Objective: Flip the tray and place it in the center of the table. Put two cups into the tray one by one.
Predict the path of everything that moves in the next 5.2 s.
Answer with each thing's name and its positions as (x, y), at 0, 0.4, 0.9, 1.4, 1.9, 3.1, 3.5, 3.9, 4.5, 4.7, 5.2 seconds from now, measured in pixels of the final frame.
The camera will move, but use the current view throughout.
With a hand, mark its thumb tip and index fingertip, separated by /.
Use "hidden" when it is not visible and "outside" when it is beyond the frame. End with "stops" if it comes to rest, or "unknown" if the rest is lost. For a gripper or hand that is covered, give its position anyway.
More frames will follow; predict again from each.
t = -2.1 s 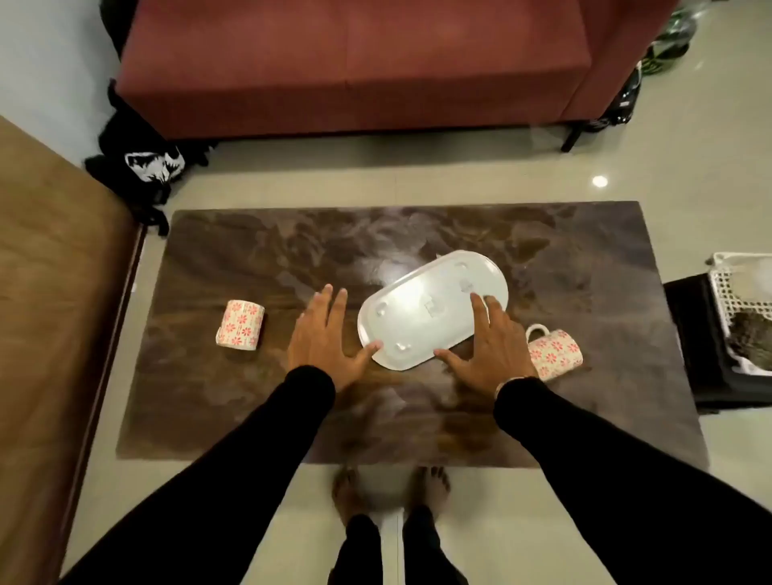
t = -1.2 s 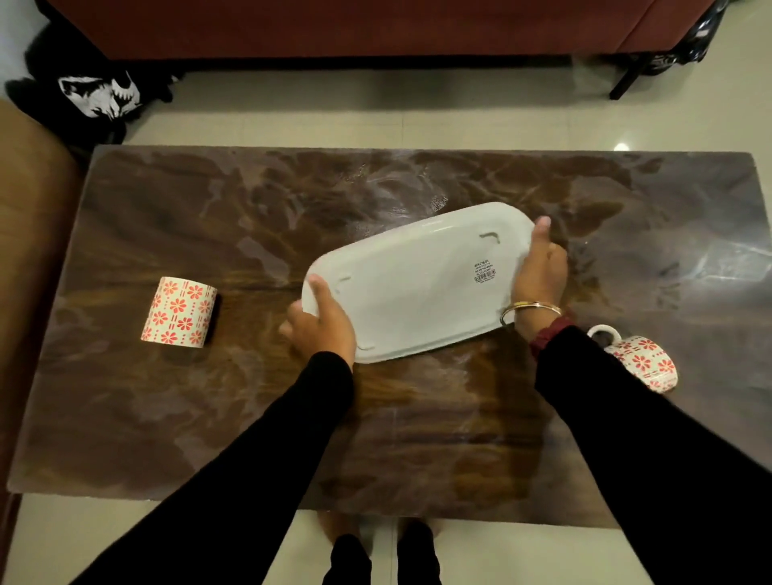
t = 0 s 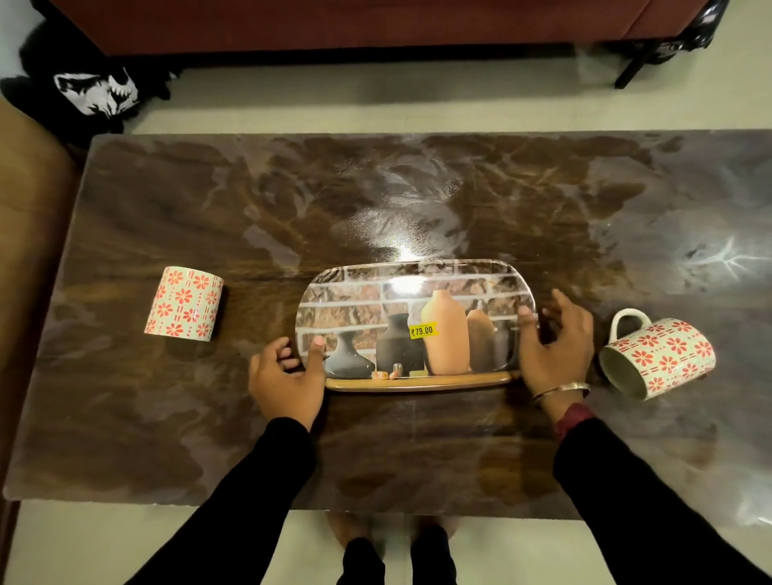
oval printed serving tray: (415, 324) (414, 325) (414, 325) (414, 325) (414, 325) (414, 325) (414, 325) (414, 325) (414, 325) (414, 325) (374, 302)
white mug with red flowers: (659, 357) (659, 357) (649, 355) (532, 320) (507, 322) (507, 323) (507, 323) (507, 323) (507, 323) (507, 323) (461, 277)
white mug with red flowers: (185, 304) (185, 304) (185, 304) (185, 304) (185, 304) (191, 302) (362, 305) (377, 316) (359, 321) (359, 321) (325, 310)
left hand: (318, 337)/(289, 338) (376, 373)/(348, 369) (494, 386)/(474, 373) (427, 388)/(411, 377) (375, 404)/(358, 395) (152, 313)/(155, 305) (264, 347)/(243, 325) (286, 346)/(276, 333) (307, 354)/(292, 337) (306, 340)/(294, 330) (278, 333)/(273, 344)
right hand: (524, 309)/(549, 292) (616, 368)/(621, 404) (647, 333)/(646, 355) (495, 333)/(566, 304) (460, 334)/(536, 314) (152, 292)/(191, 301) (320, 324)/(379, 286) (389, 295)/(366, 308) (391, 309)/(355, 346) (475, 384)/(463, 401) (482, 304)/(483, 302)

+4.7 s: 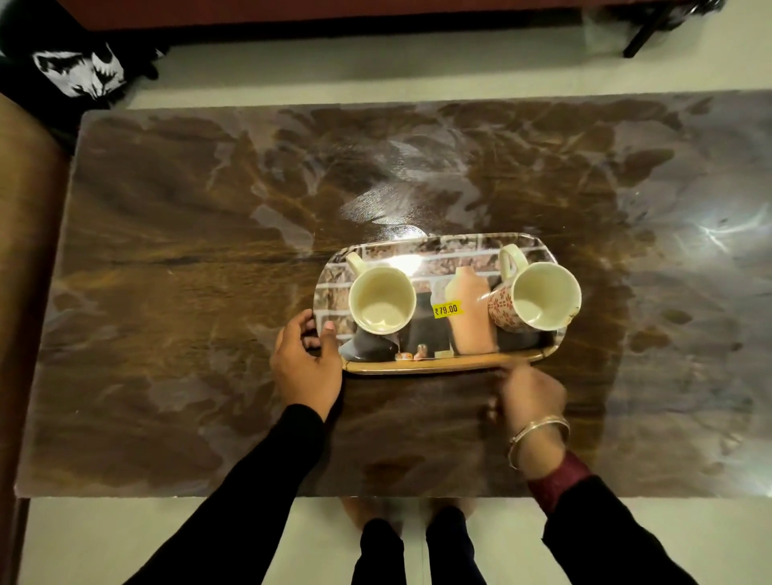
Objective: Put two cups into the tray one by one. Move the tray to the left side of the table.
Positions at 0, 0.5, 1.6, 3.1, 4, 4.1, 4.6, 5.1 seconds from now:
oval printed serving tray: (439, 303) (398, 280) (88, 220) (136, 203) hidden hidden hidden hidden
white mug with red flowers: (534, 298) (489, 250) (78, 130) (143, 125) hidden hidden hidden hidden
white mug with red flowers: (382, 300) (347, 289) (76, 253) (125, 252) hidden hidden hidden hidden
left hand: (328, 322)/(314, 312) (297, 316)/(292, 328) (123, 311)/(126, 325) (426, 253)/(380, 173) outside outside outside outside
right hand: (505, 362)/(493, 379) (510, 278)/(509, 277) (172, 128)/(172, 130) (464, 253)/(526, 179) outside outside outside outside

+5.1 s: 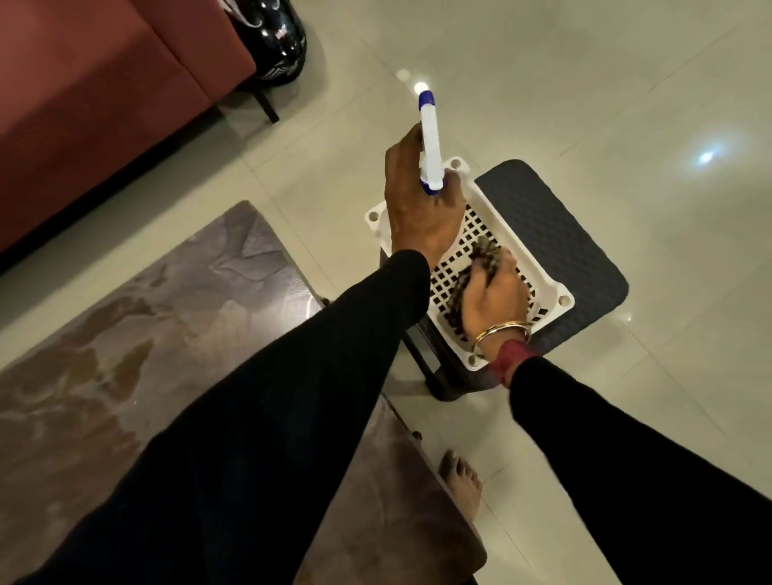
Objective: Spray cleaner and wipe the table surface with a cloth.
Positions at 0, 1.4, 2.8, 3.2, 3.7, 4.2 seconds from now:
white spray bottle with blue nozzle: (429, 187) (186, 489) outside outside outside outside
brown checkered cloth: (479, 277) (245, 323) (263, 355) (286, 384) (307, 386) (401, 538)
left hand: (442, 178)/(422, 135) (166, 433)/(149, 420) (321, 572)/(289, 557) (331, 577)/(313, 561) outside outside
right hand: (483, 258)/(494, 251) (240, 320)/(240, 274) (260, 365)/(238, 324) (284, 396)/(260, 348) (294, 389)/(283, 337) (402, 553)/(382, 470)

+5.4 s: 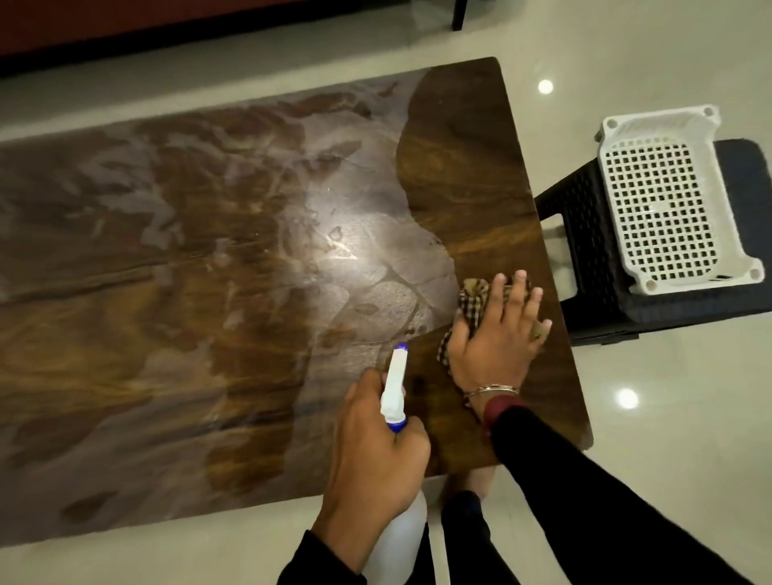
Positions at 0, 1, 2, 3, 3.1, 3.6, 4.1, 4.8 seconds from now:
white spray bottle with blue nozzle: (393, 482) (388, 333) (329, 216) (279, 219) (270, 231) (247, 310) (252, 394) (285, 546)
brown checkered cloth: (486, 326) (462, 218) (439, 133) (371, 97) (353, 97) (323, 115) (314, 188) (338, 390)
left hand: (410, 417)/(410, 393) (394, 280)/(392, 268) (346, 166)/(341, 151) (288, 175)/(278, 155) (280, 181)/(269, 167) (256, 265)/(252, 256) (265, 352)/(261, 341) (312, 458)/(290, 454)
right hand: (462, 321)/(500, 279) (437, 216)/(472, 177) (419, 125)/(453, 93) (345, 103)/(366, 65) (325, 96)/(348, 61) (296, 114)/(303, 75) (292, 196)/(287, 155) (339, 434)/(304, 375)

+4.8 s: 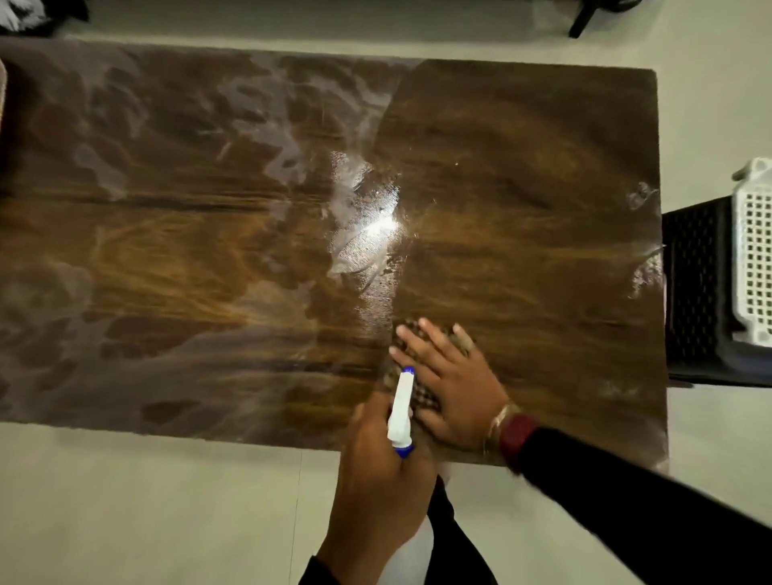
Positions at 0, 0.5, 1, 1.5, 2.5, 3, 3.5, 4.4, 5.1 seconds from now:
white spray bottle with blue nozzle: (401, 497) (361, 544) (290, 518) (245, 462) (295, 271) (289, 198) (279, 179) (197, 183) (197, 324)
brown checkered cloth: (426, 364) (420, 385) (429, 372) (407, 345) (361, 233) (315, 175) (335, 109) (319, 77) (272, 124)
left hand: (425, 421)/(419, 412) (388, 467)/(393, 461) (323, 458)/(307, 441) (278, 398)/(269, 385) (325, 216)/(320, 203) (325, 134)/(327, 95) (307, 136)/(310, 105) (225, 139)/(215, 121) (215, 285)/(212, 270)
right hand: (418, 407)/(397, 342) (385, 401)/(412, 345) (407, 362)/(455, 330) (380, 344)/(425, 306) (343, 236)/(363, 200) (308, 190)/(311, 153) (310, 121)/(343, 74) (295, 69)/(308, 36) (256, 138)/(242, 101)

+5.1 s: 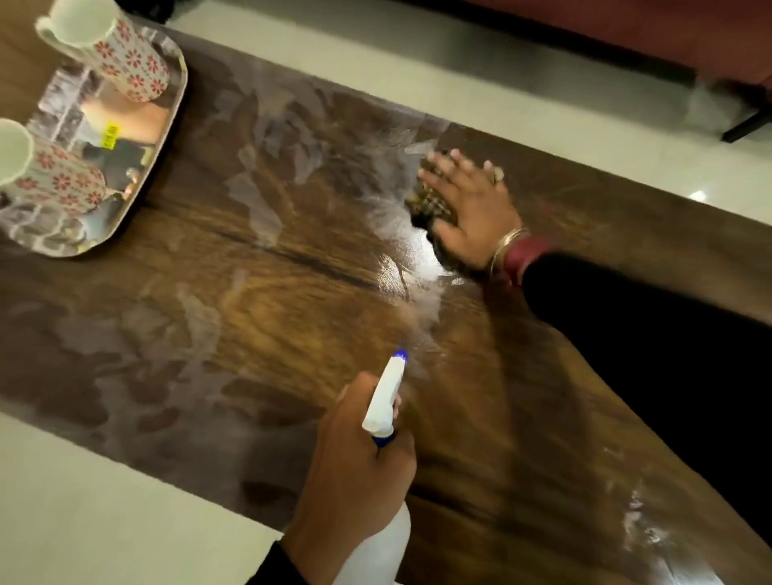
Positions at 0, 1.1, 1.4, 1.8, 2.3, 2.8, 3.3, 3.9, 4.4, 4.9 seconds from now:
white spray bottle with blue nozzle: (378, 486) outside outside outside outside (190, 534) (284, 365) (292, 286) (214, 272) (182, 341)
brown checkered cloth: (449, 210) (384, 425) (328, 481) (286, 476) (310, 379) (350, 266) (394, 197) (405, 132) (373, 123) (292, 187)
left hand: (398, 433)/(395, 412) (318, 562)/(313, 520) (276, 582)/(266, 564) (241, 559)/(220, 564) (221, 545)/(213, 521) (226, 469)/(225, 445) (313, 309)/(305, 289) (313, 234)/(303, 225) (244, 217)/(229, 189) (211, 286)/(200, 269)
right hand: (430, 224)/(422, 174) (363, 451)/(361, 382) (316, 524)/(290, 465) (270, 524)/(245, 468) (290, 413)/(278, 351) (331, 284)/(322, 235) (384, 211)/(365, 164) (382, 133)/(384, 93) (356, 128)/(354, 87) (286, 213)/(264, 162)

